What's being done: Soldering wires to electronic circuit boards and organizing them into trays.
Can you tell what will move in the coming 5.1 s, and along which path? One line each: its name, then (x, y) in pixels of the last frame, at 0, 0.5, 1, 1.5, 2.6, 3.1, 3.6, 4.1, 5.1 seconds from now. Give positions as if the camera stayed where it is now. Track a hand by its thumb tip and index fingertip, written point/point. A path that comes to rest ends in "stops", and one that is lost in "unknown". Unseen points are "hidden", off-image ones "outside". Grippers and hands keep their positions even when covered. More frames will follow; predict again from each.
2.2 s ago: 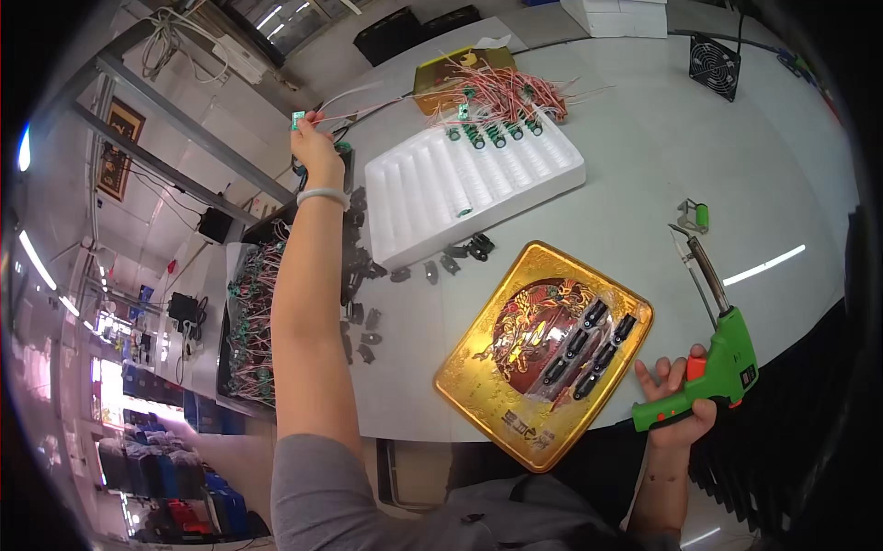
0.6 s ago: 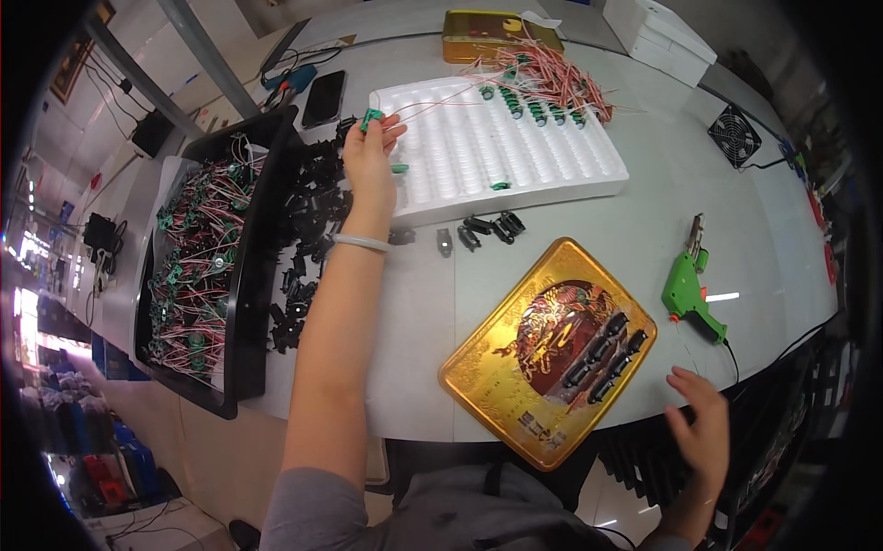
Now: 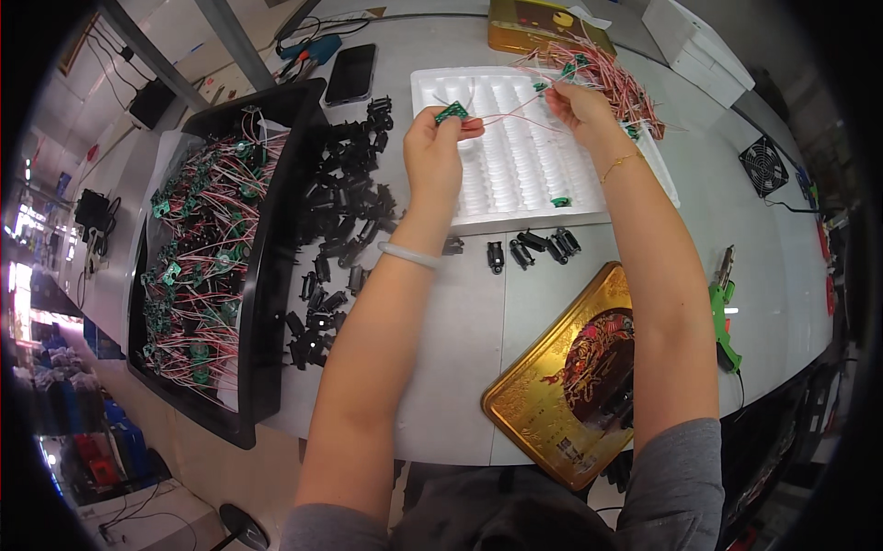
green circuit board with wires: (451, 113) (469, 117) (492, 124) (492, 124) (553, 86) (557, 81) (552, 79) (549, 89) (557, 544)
left hand: (453, 119)/(462, 116) (469, 123)/(477, 124) (490, 130)/(496, 127) (493, 134)/(494, 130) (556, 101)/(546, 95) (548, 91)/(545, 88) (553, 98)/(545, 94) (548, 105)/(540, 100) outside/(554, 525)
right hand: (555, 83)/(553, 87) (555, 86)/(560, 85) (552, 83)/(558, 83) (547, 85)/(554, 80) (558, 97)/(563, 78) (568, 95)/(589, 81) (566, 86)/(581, 76) (570, 91)/(573, 74) (598, 538)/(589, 526)

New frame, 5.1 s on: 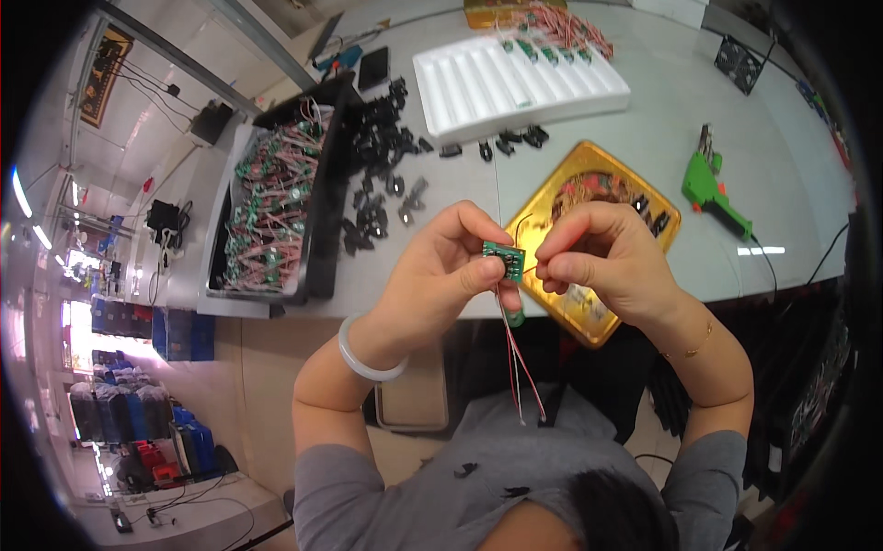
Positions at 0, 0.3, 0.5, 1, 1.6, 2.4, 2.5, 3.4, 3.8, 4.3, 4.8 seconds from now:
green soldering gun: (702, 180) (702, 180) (702, 180) (702, 180) (702, 180) (778, 272) (756, 286) (735, 328) (719, 339) stops
green circuit board with wires: (504, 262) (513, 344) (519, 372) (531, 357) (518, 243) (571, 242) (588, 238) (580, 264) (602, 262) hidden hidden
left hand: (495, 263)/(497, 242) (508, 356)/(502, 327) (532, 389)/(520, 361) (540, 357)/(545, 348) (523, 245)/(519, 245) (582, 251)/(573, 249) (601, 245)/(591, 249) (586, 264)/(581, 259) (610, 265)/(604, 261) stops
right hand: (553, 271)/(536, 253) (554, 343)/(554, 334) (555, 363)/(558, 354) (562, 359)/(570, 354) (720, 263)/(732, 237) (747, 305)/(750, 263) (729, 328)/(725, 275) (707, 372)/(699, 326) (701, 382)/(686, 347) stops

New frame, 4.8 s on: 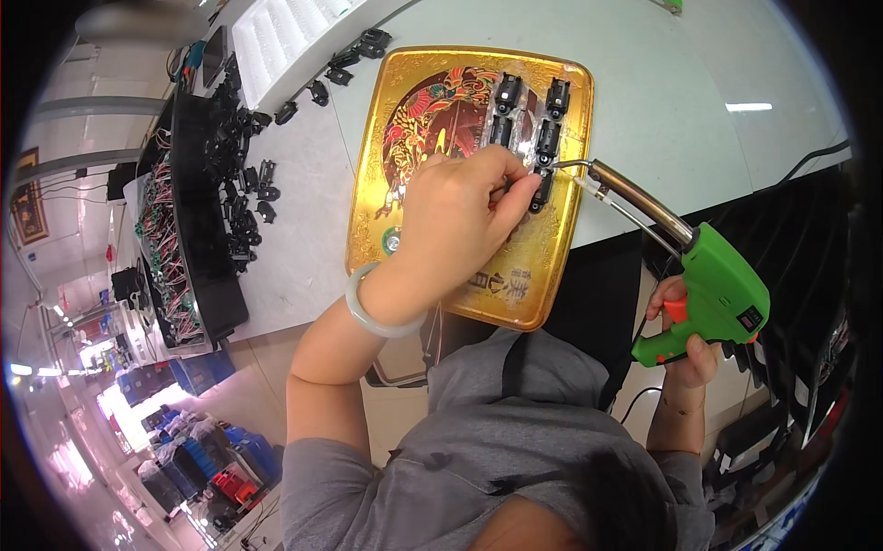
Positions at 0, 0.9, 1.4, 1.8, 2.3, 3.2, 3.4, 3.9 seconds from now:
green soldering gun: (719, 281) (709, 276) (705, 276) (700, 281) stops
right hand: (696, 345)/(671, 290) (693, 330)/(665, 293) (683, 328)/(656, 301) (675, 330)/(652, 314) (673, 334)/(649, 316) (698, 337)/(655, 314) (695, 333)/(653, 314) (688, 333)/(651, 318)

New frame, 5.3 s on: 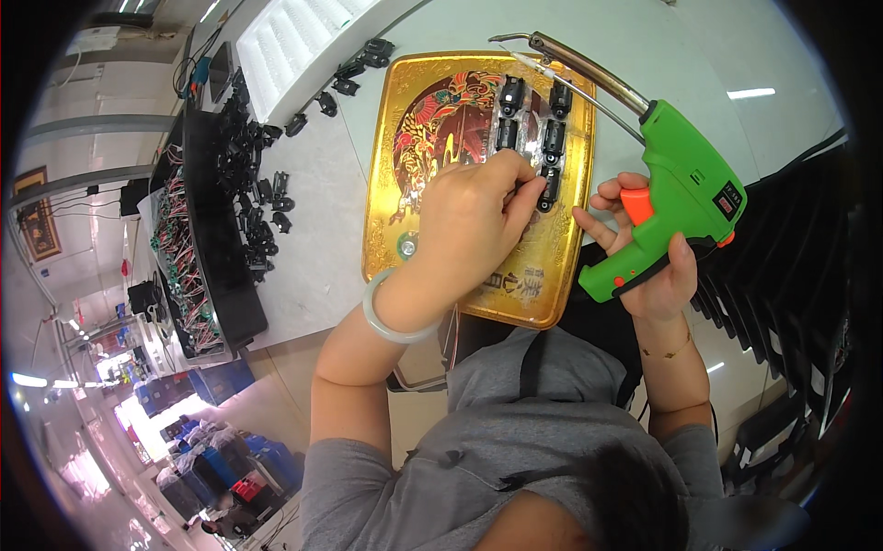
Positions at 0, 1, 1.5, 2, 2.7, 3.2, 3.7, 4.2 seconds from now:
green soldering gun: (686, 176) (685, 226) (745, 273) (718, 268) (777, 230) (640, 111) (626, 111) (755, 254)
green circuit board with wires: hidden hidden (482, 191) (483, 196) (485, 210) (477, 186) (483, 193) (494, 217)
right hand: (689, 234)/(623, 173) (650, 285)/(629, 205) (729, 332)/(693, 261) (718, 324)/(674, 289) (705, 299)/(702, 199) (569, 197)/(577, 127) (560, 205)/(564, 133) (740, 322)/(701, 244)

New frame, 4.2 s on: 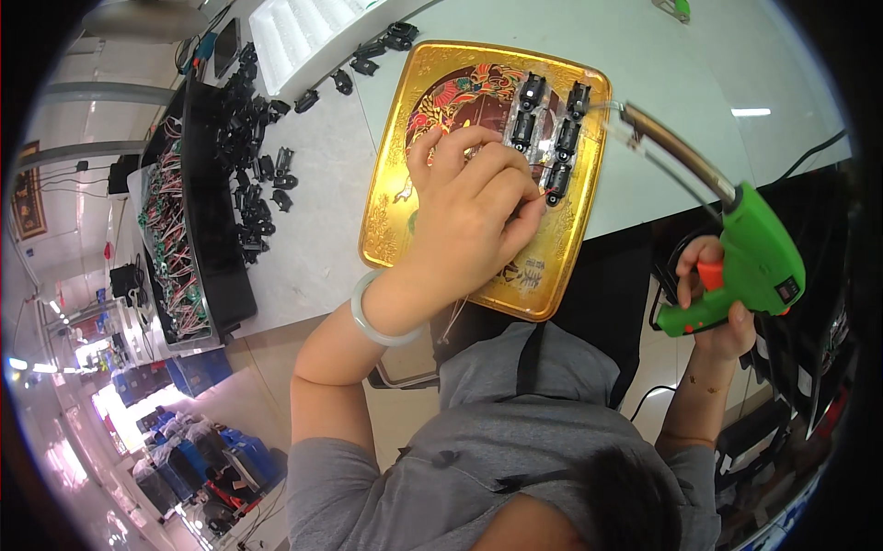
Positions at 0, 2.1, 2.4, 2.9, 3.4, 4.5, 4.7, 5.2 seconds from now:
green soldering gun: (756, 251) (713, 262) (712, 265) (740, 243) (698, 152) (695, 145) stops
green circuit board with wires: (513, 204) (519, 201) (518, 204) (519, 202) (517, 199) (514, 216) (413, 216) (103, 189)
black plastic battery holder: (557, 183) (557, 183) (557, 183) (557, 183) (557, 183) (557, 183) (534, 219) (82, 217)
left hand: (528, 200)/(524, 197) (528, 198)/(527, 194) (528, 198)/(527, 194) (529, 199)/(527, 192) (529, 199)/(527, 193) (538, 225)/(526, 217) (405, 229)/(381, 214) (88, 193)/(87, 194)
right hand: (744, 312)/(706, 241) (712, 308)/(675, 294) (709, 314)/(672, 293) (752, 302)/(687, 251) (725, 200)/(648, 159) (710, 188)/(653, 148) stops

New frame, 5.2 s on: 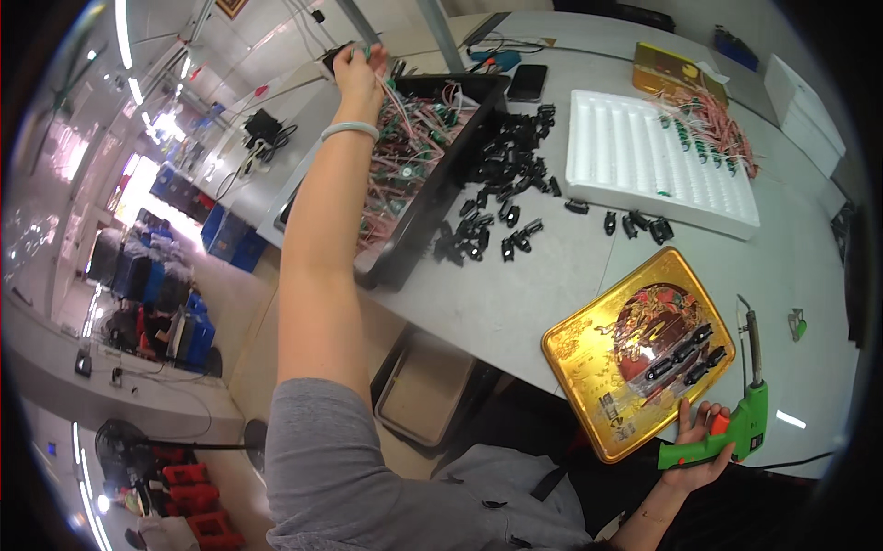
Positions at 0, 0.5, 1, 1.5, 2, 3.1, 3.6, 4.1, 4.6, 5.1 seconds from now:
green soldering gun: (746, 420) (746, 425) (744, 425) (736, 430) (739, 429) (713, 455) (699, 463) (716, 451) (723, 449) (709, 495)
green circuit board with wires: hidden hidden (686, 113) (656, 100) (640, 76) (622, 423) (591, 456) (618, 356) (631, 333) (628, 348)
left hand: (361, 52)/(357, 51) (439, 80)/(441, 73) (508, 62)/(504, 59) (646, 92)/(649, 92) (638, 74)/(632, 68) (618, 425)/(621, 402) (610, 469)/(628, 438) (618, 377)/(608, 375) (633, 352)/(625, 355) (643, 368)/(636, 366)
right hand: (733, 446)/(726, 410) (731, 452)/(723, 419) (727, 454)/(720, 420) (717, 459)/(707, 424) (717, 460)/(712, 420) (659, 486)/(678, 427) (629, 471)/(661, 433) (670, 470)/(680, 427) (695, 476)/(693, 432) (688, 526)/(677, 483)

